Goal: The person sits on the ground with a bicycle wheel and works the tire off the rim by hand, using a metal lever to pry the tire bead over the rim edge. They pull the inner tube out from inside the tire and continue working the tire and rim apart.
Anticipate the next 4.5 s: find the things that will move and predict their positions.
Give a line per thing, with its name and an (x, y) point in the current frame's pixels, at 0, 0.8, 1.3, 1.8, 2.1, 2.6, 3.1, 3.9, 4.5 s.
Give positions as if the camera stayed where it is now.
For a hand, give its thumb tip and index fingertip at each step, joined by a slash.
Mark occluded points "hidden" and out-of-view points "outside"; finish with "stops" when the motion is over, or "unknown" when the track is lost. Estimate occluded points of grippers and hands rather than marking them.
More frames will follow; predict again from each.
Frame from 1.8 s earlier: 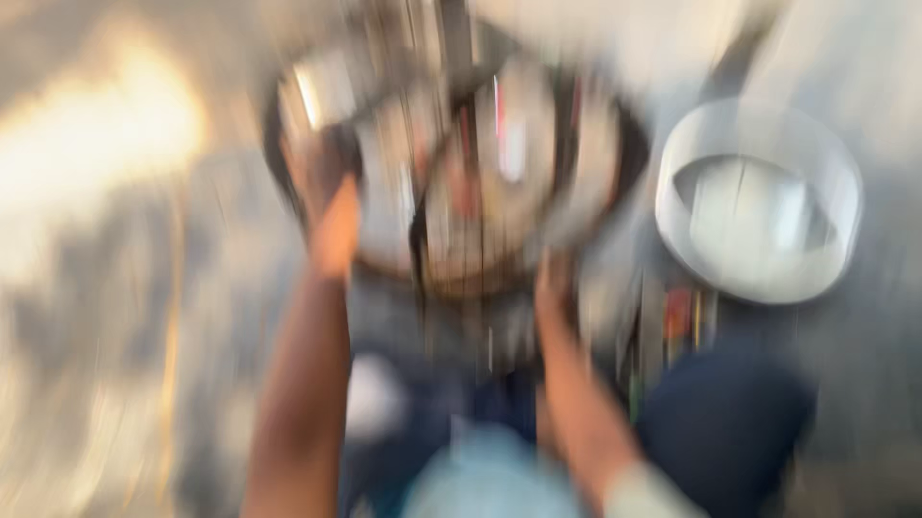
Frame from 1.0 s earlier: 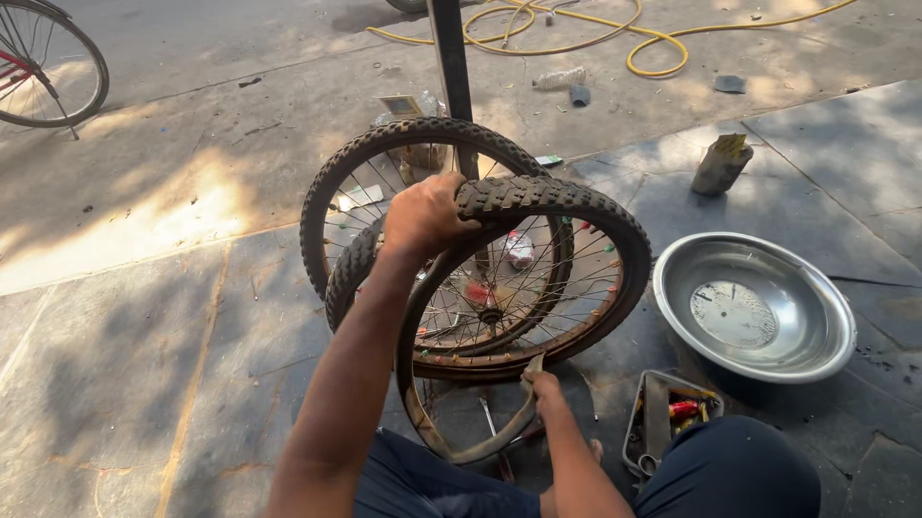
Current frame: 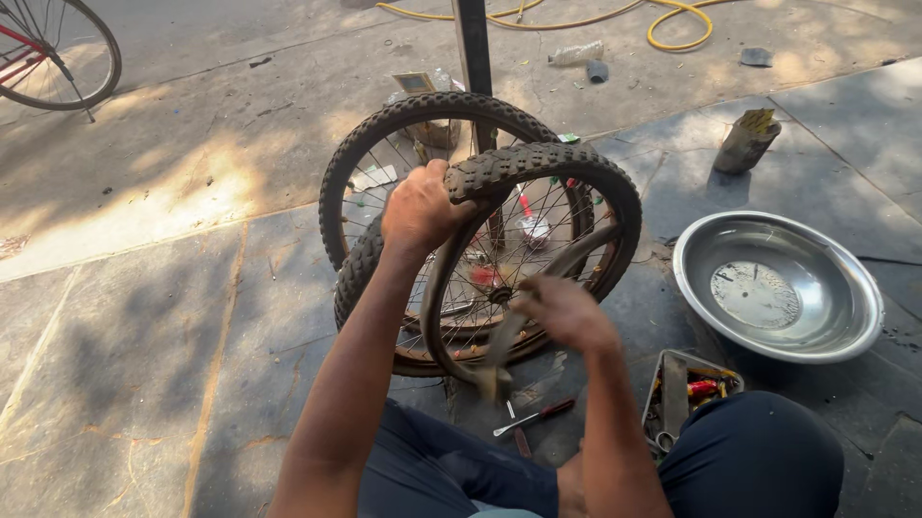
bicycle wheel with knobby tire: (490, 265) (481, 258) (497, 269) (493, 271) (500, 256) (520, 217) (510, 219) (523, 236) (525, 230)
rubber inner tube: (504, 338) (510, 365) (510, 365) (510, 365) (510, 365) (550, 256) (537, 254) (554, 281) (551, 271)
left hand: (478, 204)/(441, 170) (502, 195)/(454, 167) (506, 231)/(459, 196) (502, 252)/(456, 203) (481, 260)/(453, 216) (496, 182)/(471, 127) (511, 166)/(484, 129) (527, 193)/(503, 148) (540, 144)/(514, 166)
right hand: (510, 303)/(519, 286) (488, 289)/(487, 279) (622, 218)/(601, 211) (629, 220)/(595, 218) (650, 212)/(616, 218) (507, 196)/(494, 189) (484, 195)/(468, 188) (491, 196)/(478, 185) (490, 208)/(481, 209)

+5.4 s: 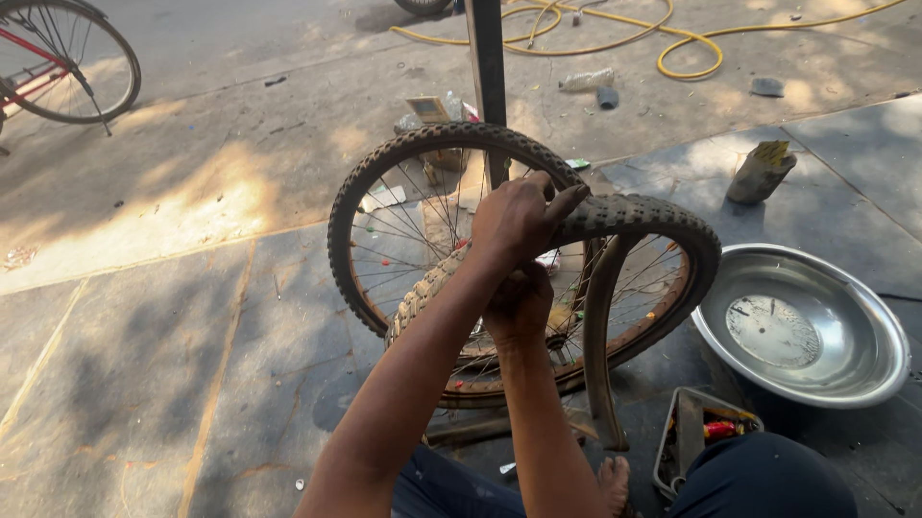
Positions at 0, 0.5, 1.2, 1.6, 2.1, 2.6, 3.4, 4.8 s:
rubber inner tube: (599, 388) (597, 391) (599, 393) (598, 396) (598, 399) (611, 397) (587, 405) (597, 417)
left hand: (585, 190)/(552, 200) (589, 192)/(549, 207) (588, 192)/(555, 203) (589, 193)/(557, 207) (589, 194)/(555, 209) (599, 194)/(568, 218) (601, 200)/(572, 211) unknown
right hand: (529, 259)/(528, 273) (525, 252)/(515, 250) (530, 253)/(522, 252) (531, 248)/(527, 255) (539, 258)/(526, 254) (547, 257)/(546, 262) (553, 259)/(540, 249) (534, 269)/(522, 270)

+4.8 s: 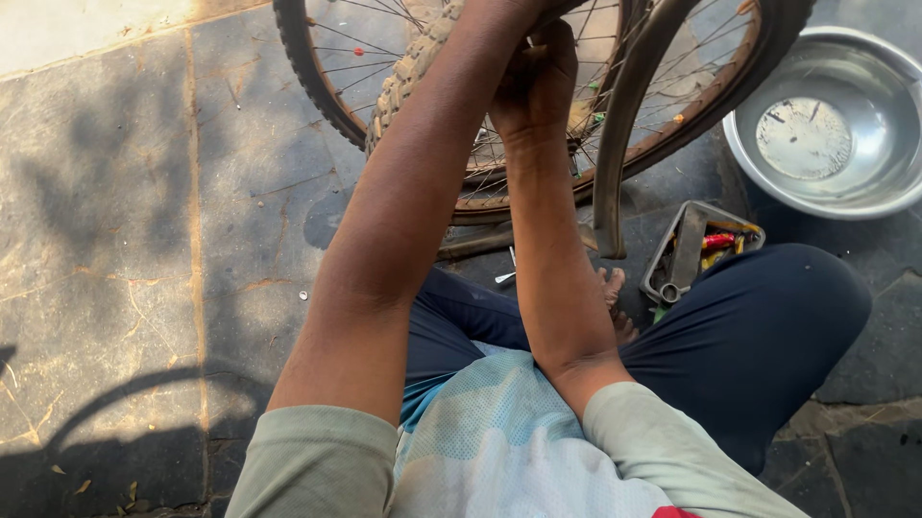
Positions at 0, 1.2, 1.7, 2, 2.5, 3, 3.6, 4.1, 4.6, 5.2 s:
bicycle wheel with knobby tire: (588, 86) (501, 215) (645, 229) (723, 226) (691, 236) (680, 258) (678, 234) (678, 227) (674, 227) (665, 230)
rubber inner tube: (606, 201) (506, 243) (579, 230) (654, 216) (784, 192) (729, 219) (732, 211) (739, 204) (746, 201) (733, 204)

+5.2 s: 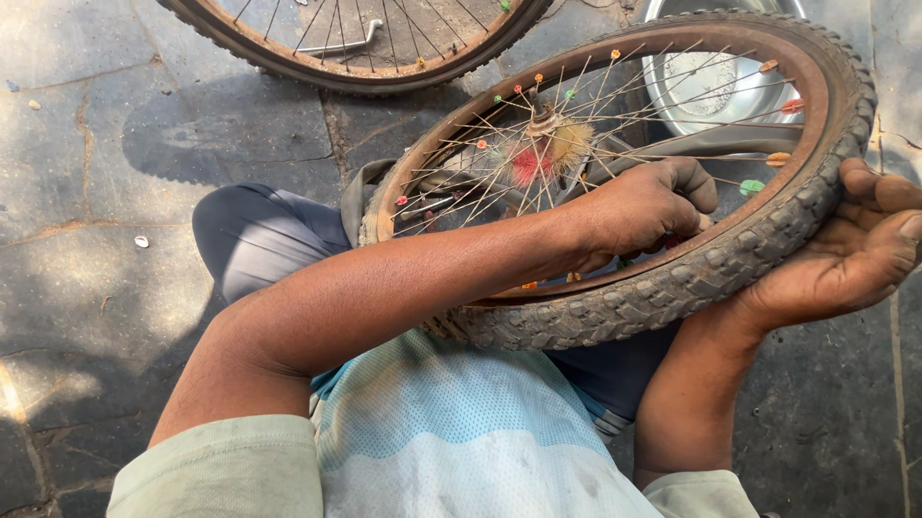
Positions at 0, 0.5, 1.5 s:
bicycle wheel with knobby tire: (605, 170) (613, 172) (633, 174)
rubber inner tube: (670, 147) (678, 147) (715, 138)
left hand: (708, 230)/(711, 214) (707, 226)/(707, 214) (707, 193)/(743, 172)
right hand: (918, 242)/(854, 185) (915, 242)/(860, 187) (911, 162)/(845, 131)

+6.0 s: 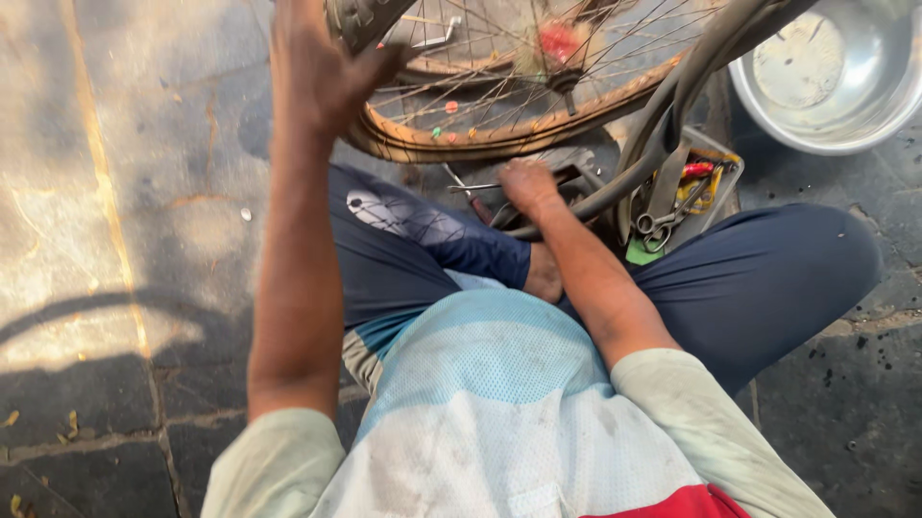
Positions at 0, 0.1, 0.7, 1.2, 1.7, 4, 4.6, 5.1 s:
bicycle wheel with knobby tire: hidden (551, 18) outside outside outside (497, 19) outside outside
rubber inner tube: hidden (652, 140) (611, 186) stops
metal lever with red handle: (483, 186) (460, 179) (602, 81) outside outside hidden (546, 34) (523, 32)
metal lever with dark handle: (468, 196) (468, 196) (468, 196) (468, 196) (468, 196) hidden (500, 139) outside
right hand: (504, 176)/(507, 177) (478, 185)/(481, 171) (652, 105)/(641, 74) outside (632, 13)/outside (448, 179)/(458, 167) (505, 148)/(500, 138) outside

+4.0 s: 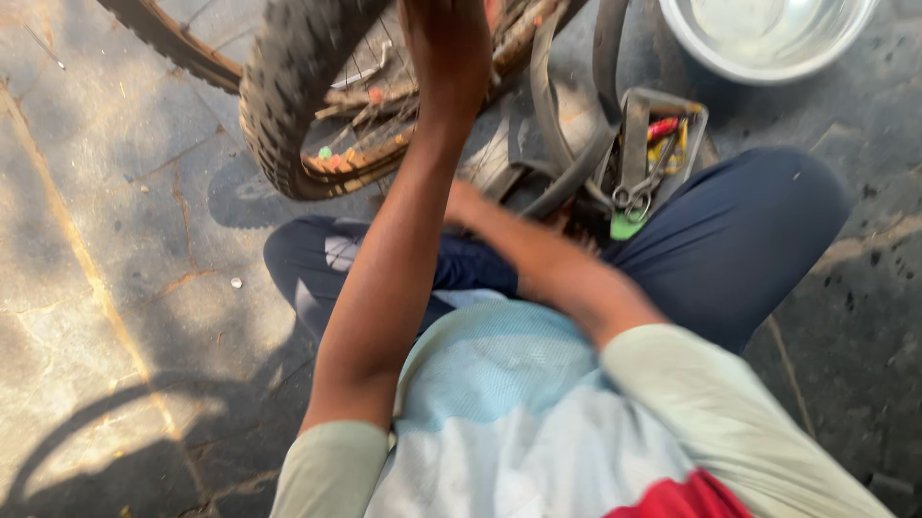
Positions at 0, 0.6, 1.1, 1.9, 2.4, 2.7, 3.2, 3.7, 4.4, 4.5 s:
bicycle wheel with knobby tire: (403, 65) outside outside outside outside (380, 2) (405, 16) (408, 28) outside outside
metal lever with red handle: hidden (451, 69) (427, 76) (404, 95) (392, 125) (397, 130) (419, 137) (419, 147) (414, 103) (415, 98)
metal lever with dark handle: hidden (443, 161) outside outside outside (402, 8) (440, 2) outside outside outside
left hand: outside/(465, 4) outside outside outside (362, 19)/outside (369, 23)/outside (401, 40)/(361, 0) (398, 56)/(358, 17) outside outside
right hand: (410, 211)/(418, 195) (455, 170)/(449, 161) outside outside (485, 6)/outside (465, 32)/outside outside outside outside outside

